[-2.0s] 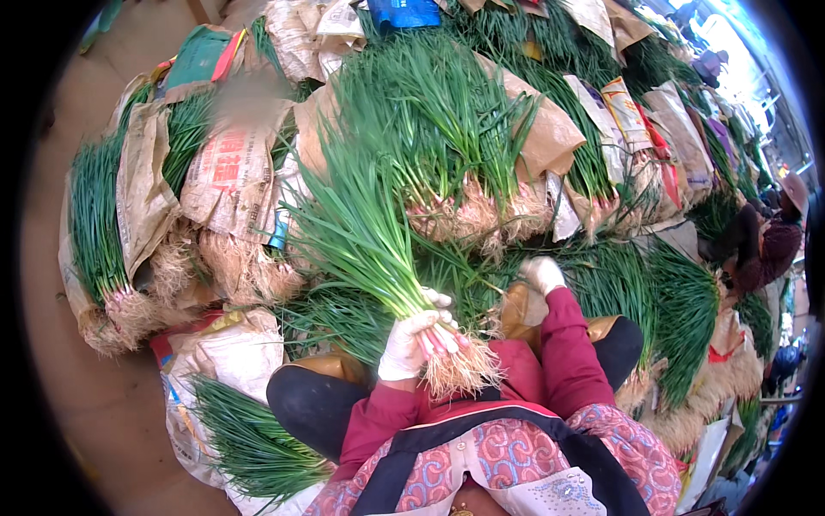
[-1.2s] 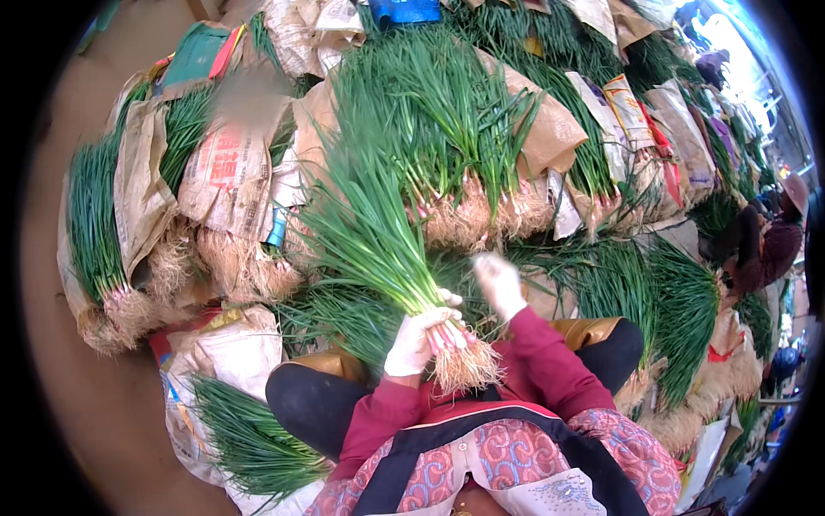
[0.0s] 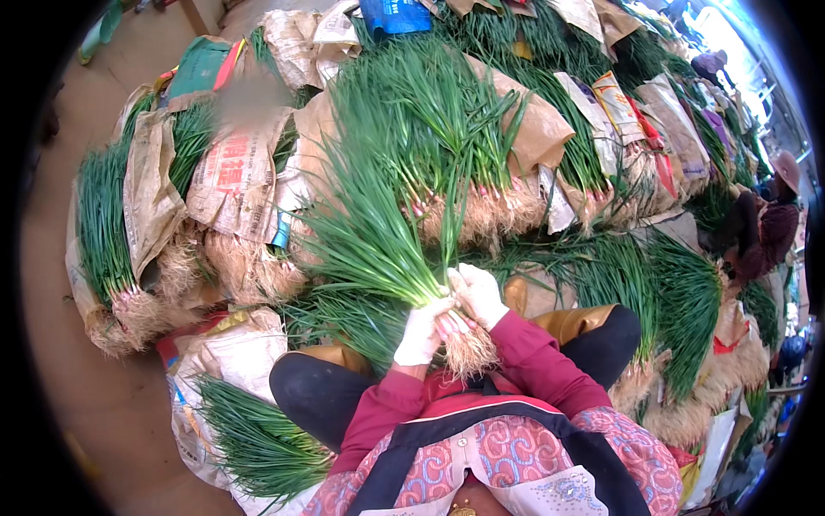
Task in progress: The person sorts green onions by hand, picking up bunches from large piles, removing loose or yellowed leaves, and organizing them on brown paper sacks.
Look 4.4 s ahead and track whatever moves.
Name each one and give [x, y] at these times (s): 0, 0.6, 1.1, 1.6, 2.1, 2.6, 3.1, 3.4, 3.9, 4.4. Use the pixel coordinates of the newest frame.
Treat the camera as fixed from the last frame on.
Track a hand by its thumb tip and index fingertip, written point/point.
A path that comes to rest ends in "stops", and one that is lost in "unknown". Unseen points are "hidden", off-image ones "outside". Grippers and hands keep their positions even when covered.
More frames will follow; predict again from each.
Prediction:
bunch of green onions: [400, 264] [416, 269] [396, 264] [394, 256] [399, 262] [404, 268] [409, 274] [410, 277] [402, 287] [364, 267]
single green onion: [450, 230] [461, 233] [431, 239] hidden hidden hidden hidden hidden hidden hidden
single green onion: hidden hidden hidden [508, 156] [474, 204] [473, 227] [470, 236] [461, 236] [456, 236] hidden
left hand: [448, 304]/[449, 294] [463, 318]/[463, 309] [440, 302]/[440, 291] [435, 292]/[443, 276] [446, 295]/[454, 285] [452, 307]/[462, 304] [452, 316]/[459, 303] [453, 318]/[459, 306] [436, 324]/[435, 308] [407, 300]/[404, 264]
right hand: [451, 275]/[452, 285] [454, 276]/[462, 279] [460, 267]/[458, 281] [509, 202]/[517, 201] [473, 298]/[470, 294] [453, 271]/[447, 273] [461, 266]/[452, 271] [461, 262]/[459, 275] [484, 224]/[476, 249] [465, 188]/[474, 177]

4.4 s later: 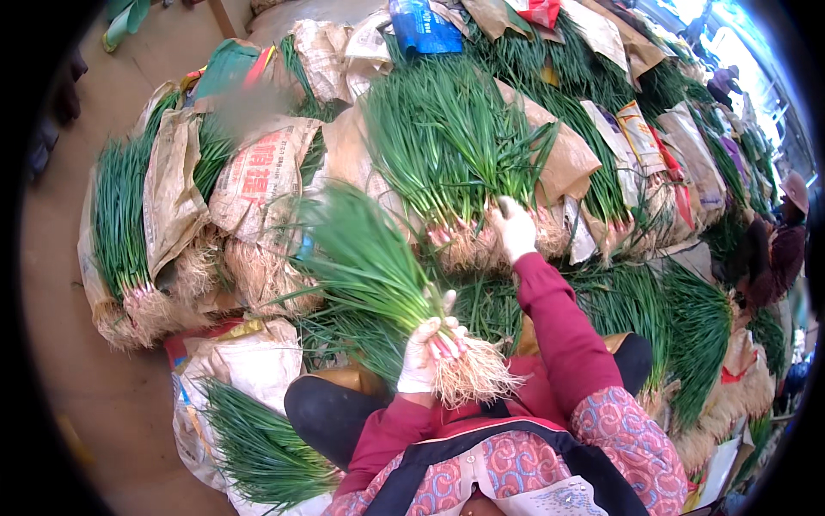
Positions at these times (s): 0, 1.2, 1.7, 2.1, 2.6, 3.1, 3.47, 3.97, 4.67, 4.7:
bunch of green onions: [391, 290] [415, 289] [426, 293] [418, 301] [412, 297] [415, 293] [404, 286] [396, 286] [403, 288] [403, 288]
single green onion: [492, 174] [488, 233] [487, 243] [461, 249] [458, 245] [466, 246] [445, 236] hidden hidden hidden
left hand: [432, 326]/[429, 289] [465, 328]/[470, 315] [465, 334]/[473, 321] [463, 338]/[476, 321] [454, 332]/[463, 316] [462, 327]/[461, 313] [444, 316]/[446, 291] [433, 323]/[432, 293] [444, 319]/[452, 302] [445, 318]/[452, 302]
right hand: [490, 216]/[499, 205] [474, 302]/[469, 309] [485, 283]/[483, 296] [466, 286]/[454, 290] [461, 296]/[444, 301] [482, 302]/[487, 301] [505, 214]/[509, 209] [511, 199]/[514, 199] [513, 224]/[518, 218] [509, 233]/[513, 230]

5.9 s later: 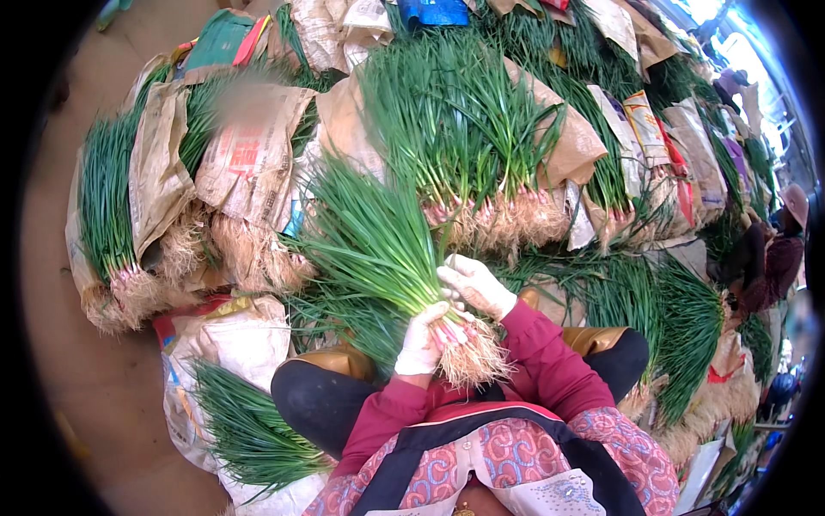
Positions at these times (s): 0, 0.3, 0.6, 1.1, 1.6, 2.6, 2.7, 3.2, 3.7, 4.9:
left hand: [443, 308]/[449, 296] [444, 306]/[449, 296] [438, 299]/[451, 281] [448, 300]/[451, 281] [453, 304]/[462, 296] [445, 300]/[452, 278] [445, 301]/[453, 281] [453, 304]/[461, 294] [448, 304]/[453, 296] [448, 303]/[457, 289]
right hand: [443, 271]/[442, 278] [468, 256]/[472, 260] [485, 238]/[495, 234] [488, 234]/[487, 242] [454, 275]/[457, 289] [512, 186]/[517, 189] [503, 207]/[502, 212] [456, 273]/[456, 284] [456, 270]/[461, 276] [471, 281]/[473, 293]

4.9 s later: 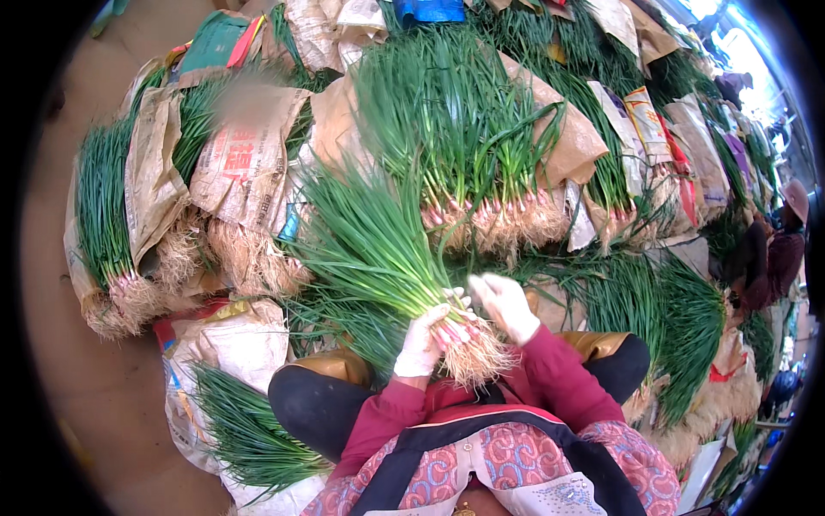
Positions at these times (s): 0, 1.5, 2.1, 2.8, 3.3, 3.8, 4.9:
bunch of green onions: [400, 277] [401, 282] [376, 282] [386, 281] [388, 282] [395, 289] [405, 306]
single green onion: hidden hidden hidden [526, 170] [528, 168] [528, 211] [463, 259]
left hand: [445, 308]/[455, 293] [423, 306]/[431, 303] [402, 311]/[405, 281] [423, 314]/[433, 286] [421, 314]/[429, 285] [429, 318]/[438, 293] [445, 339]/[461, 332]
right hand: [469, 285]/[471, 297] [429, 276]/[433, 273] [493, 341]/[497, 332] [515, 204]/[518, 208] [549, 210]/[546, 211] [533, 268]/[523, 268] [462, 284]/[452, 295]

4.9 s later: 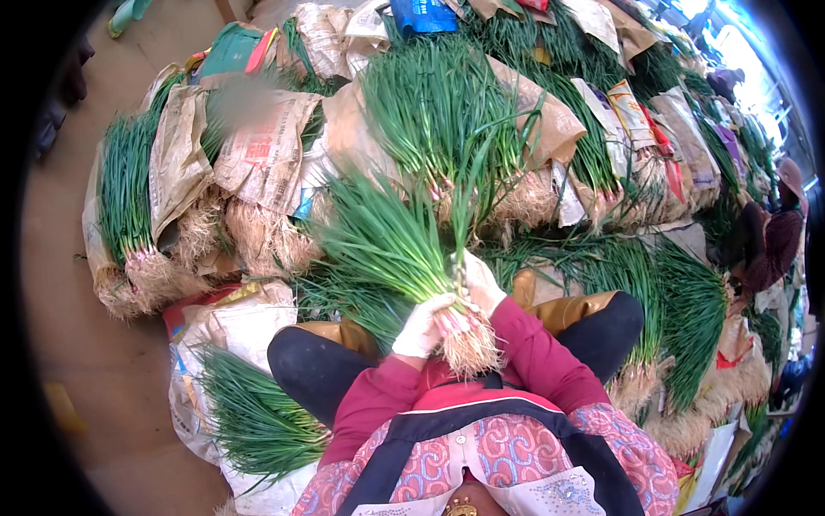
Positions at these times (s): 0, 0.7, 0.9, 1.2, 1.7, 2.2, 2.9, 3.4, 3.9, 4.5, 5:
bunch of green onions: [410, 268] [409, 267] [400, 261] [398, 260] [398, 266] [377, 269] [378, 256] [393, 262] [331, 270] [363, 252] [367, 250]
single green onion: [462, 226] [465, 225] [441, 235] [437, 236] [442, 238] [393, 237] [397, 228] hidden hidden hidden hidden
single green onion: hidden hidden hidden hidden hidden hidden [528, 183] [440, 233] [517, 259] hidden hidden
handful of green onions: hidden hidden hidden hidden hidden hidden [431, 140] [431, 140] [431, 140] [425, 142] [459, 128]
left hand: [446, 298]/[462, 294] [448, 295]/[464, 290] [435, 288]/[449, 285] [426, 284]/[446, 276] [423, 294]/[442, 287] [383, 296]/[398, 272] [395, 279]/[413, 259] [427, 295]/[445, 290] [339, 296]/[349, 269] [394, 278]/[403, 251] [401, 277]/[406, 249]
right hand: [462, 251]/[453, 261] [458, 253]/[465, 260] [460, 267]/[465, 279] [517, 287]/[512, 280] [444, 249]/[433, 255] [459, 286]/[462, 284] [528, 202]/[519, 207] [442, 269]/[439, 280] [495, 295]/[503, 293] [436, 201]/[456, 169] [512, 171]/[518, 151]

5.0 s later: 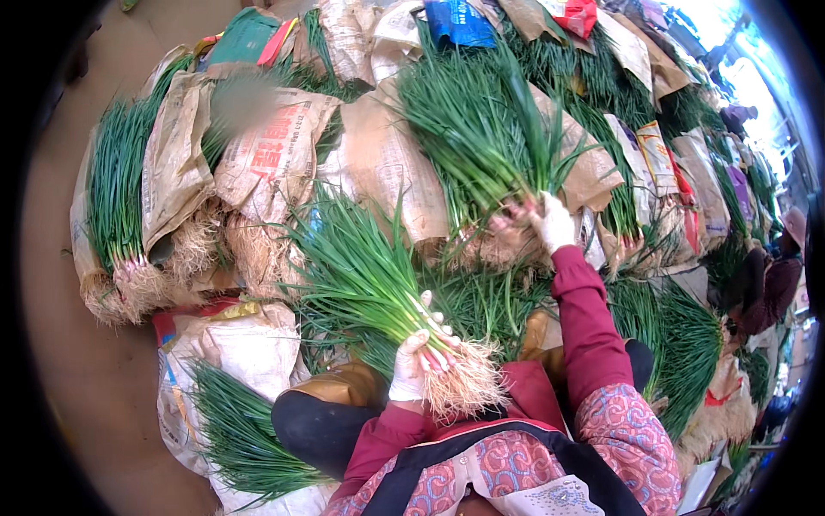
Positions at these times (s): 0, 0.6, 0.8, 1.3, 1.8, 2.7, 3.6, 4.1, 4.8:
handful of green onions: [490, 165] [461, 190] stops
single green onion: hidden hidden [457, 204] [441, 240] [401, 282] hidden hidden hidden hidden
single green onion: hidden hidden hidden hidden hidden hidden hidden [449, 204] [437, 222]
left hand: [423, 335]/[425, 298] [418, 331]/[427, 304] [421, 331]/[431, 309] [422, 328]/[433, 308] [420, 337]/[430, 316] [406, 339]/[417, 313] [405, 339]/[404, 300] [422, 332]/[425, 299] [427, 330]/[437, 310]
right hand: [536, 213]/[545, 193] [490, 252]/[490, 247] [482, 238]/[488, 238] [468, 292]/[469, 303] [486, 291]/[480, 292] [431, 293]/[424, 288] [488, 310]/[475, 312] [508, 337]/[521, 329] [479, 282]/[482, 279]

